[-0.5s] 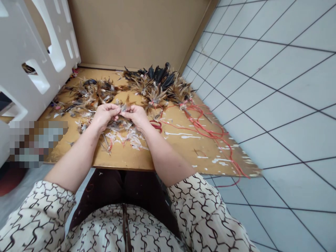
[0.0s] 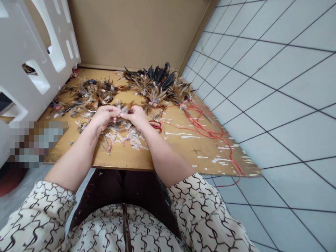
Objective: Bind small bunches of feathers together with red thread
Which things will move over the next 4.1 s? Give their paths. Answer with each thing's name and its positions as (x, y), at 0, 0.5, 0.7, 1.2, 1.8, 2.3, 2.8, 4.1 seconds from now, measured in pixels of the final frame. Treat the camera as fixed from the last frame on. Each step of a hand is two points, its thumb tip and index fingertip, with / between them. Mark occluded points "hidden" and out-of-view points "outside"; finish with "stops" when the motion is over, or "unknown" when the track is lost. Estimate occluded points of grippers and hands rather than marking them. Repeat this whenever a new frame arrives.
small bunch of tan and grey feathers: (124, 109) (125, 109) (125, 109) (117, 107) (111, 102) (116, 104) (122, 107) (117, 105)
left hand: (123, 113)/(120, 113) (125, 115)/(121, 114) (125, 117)/(122, 116) (117, 108)/(114, 108) (114, 105)/(112, 105) (118, 107)/(116, 108) (126, 112)/(122, 113) (121, 106)/(116, 108)
right hand: (117, 114)/(121, 113) (119, 112)/(122, 111) (118, 112)/(123, 112) (123, 120)/(123, 119) (125, 109)/(128, 110) (123, 108)/(127, 109) (120, 111)/(124, 111) (124, 115)/(128, 116)

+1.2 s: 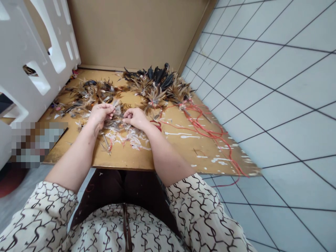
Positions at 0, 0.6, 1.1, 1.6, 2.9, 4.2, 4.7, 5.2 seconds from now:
small bunch of tan and grey feathers: (117, 107) (111, 102) (116, 104) (122, 108) (117, 106) (120, 109) (114, 106) (115, 105)
left hand: (117, 108)/(114, 108) (114, 105)/(112, 106) (118, 108)/(116, 108) (126, 113)/(121, 113) (121, 107)/(116, 108) (122, 113)/(119, 114) (114, 107)/(113, 109) (116, 108)/(114, 109)
right hand: (123, 121)/(123, 119) (125, 109)/(128, 110) (123, 109)/(127, 109) (120, 111)/(124, 111) (124, 116)/(128, 117) (129, 104)/(132, 105) (127, 121)/(128, 123) (129, 123)/(128, 125)

